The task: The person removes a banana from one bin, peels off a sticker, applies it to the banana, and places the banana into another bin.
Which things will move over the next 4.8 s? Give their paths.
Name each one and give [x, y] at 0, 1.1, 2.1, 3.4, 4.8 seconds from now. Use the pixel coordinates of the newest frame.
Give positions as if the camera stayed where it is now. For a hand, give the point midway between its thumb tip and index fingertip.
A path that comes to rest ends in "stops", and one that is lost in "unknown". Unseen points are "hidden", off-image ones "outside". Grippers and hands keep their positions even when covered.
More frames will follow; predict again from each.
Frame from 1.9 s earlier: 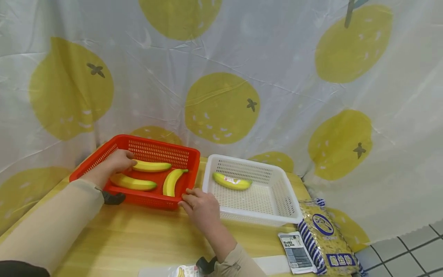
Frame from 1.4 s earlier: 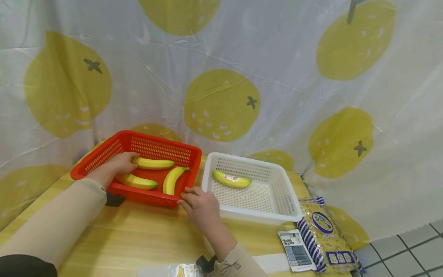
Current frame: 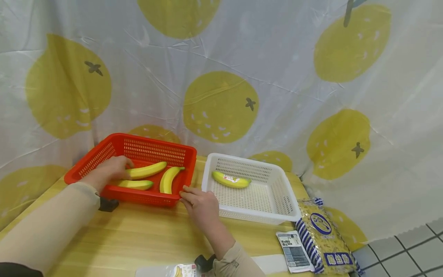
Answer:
yellow banana: [145, 172] [145, 170] [147, 166] [187, 236] [183, 231]
left hand: [127, 174] [128, 171] [130, 169] [165, 231] [168, 263]
right hand: [174, 196] [173, 196] [175, 195] [228, 213] [188, 269]

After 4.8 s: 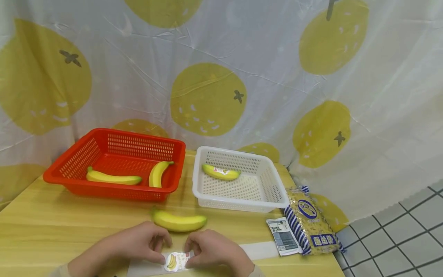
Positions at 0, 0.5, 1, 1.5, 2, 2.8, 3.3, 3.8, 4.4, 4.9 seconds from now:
banana picture sticker: [177, 262] [176, 264] [178, 267] [173, 262] [171, 249] [181, 219] [181, 225] [179, 230] stops
white sticker backing strip: [201, 259] [197, 257] [198, 262] [199, 264] [195, 261] [193, 238] [193, 238] [192, 239] [191, 240] [188, 240]
left hand: [162, 256] [159, 264] [161, 266] [163, 256] [163, 240] [170, 231] stops
right hand: [182, 261] [180, 261] [181, 262] [177, 254] [176, 250] [180, 229] [177, 232] [175, 234] stops

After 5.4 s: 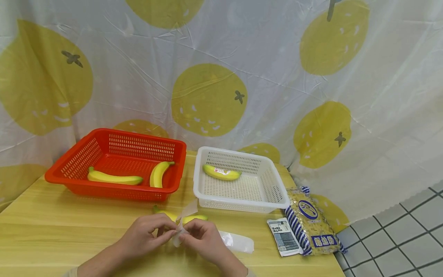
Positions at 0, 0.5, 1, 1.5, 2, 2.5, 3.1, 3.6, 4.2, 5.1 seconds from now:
banana picture sticker: [179, 227] [179, 226] [179, 226] [178, 225] [178, 224] [178, 223] [178, 222] [177, 222] [174, 221] [178, 217]
white sticker backing strip: [186, 239] [185, 239] [185, 239] [185, 239] [185, 239] [186, 239] [186, 239] [186, 239] [185, 241] [190, 262]
left hand: [171, 233] [171, 232] [170, 230] [171, 230] [171, 230] [171, 229] [170, 229] [169, 229] [167, 228] [162, 222]
right hand: [174, 236] [174, 236] [175, 237] [175, 235] [175, 235] [176, 234] [176, 233] [176, 234] [176, 240] [181, 228]

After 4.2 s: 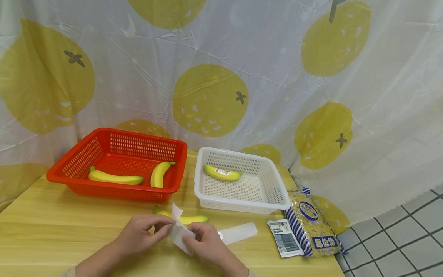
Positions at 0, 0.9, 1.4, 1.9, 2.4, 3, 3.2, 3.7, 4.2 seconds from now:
yellow banana: [183, 221] [178, 226] [180, 226] [180, 225] [180, 225] [180, 227] stops
white sticker backing strip: [186, 241] [191, 261] stops
left hand: [168, 228] [163, 222] [169, 217] [168, 221] [169, 225] [170, 223] [170, 219] [169, 228] [169, 226]
right hand: [177, 240] [181, 229] [185, 221] [184, 222] [183, 225] [181, 221] [183, 220] [178, 228] [178, 228]

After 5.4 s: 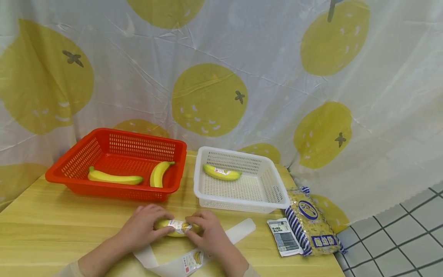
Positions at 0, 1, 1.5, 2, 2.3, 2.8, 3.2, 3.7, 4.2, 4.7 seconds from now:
yellow banana: [177, 229] [207, 229] [216, 230] [234, 177] [223, 168] [219, 174] [221, 178] stops
banana picture sticker: [179, 226] [213, 227] [221, 229] [239, 176] [225, 165] [219, 172] [220, 176] stops
left hand: [170, 225] [195, 196] stops
right hand: [180, 228] [212, 229] [222, 232] [237, 182] [225, 167] [218, 173] [220, 180] [220, 183] stops

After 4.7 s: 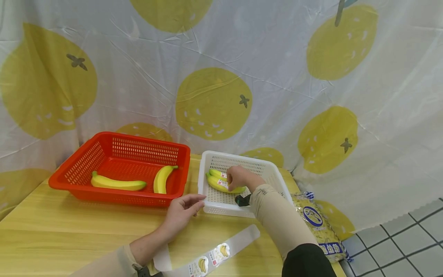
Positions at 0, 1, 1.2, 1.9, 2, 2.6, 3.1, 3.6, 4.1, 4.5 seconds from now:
left hand: [200, 201] [194, 188] [165, 166] [112, 140] [107, 133] [100, 130] [108, 150] [98, 175] [98, 182] [98, 186]
right hand: [225, 188] [218, 176] [201, 185] [170, 197] stops

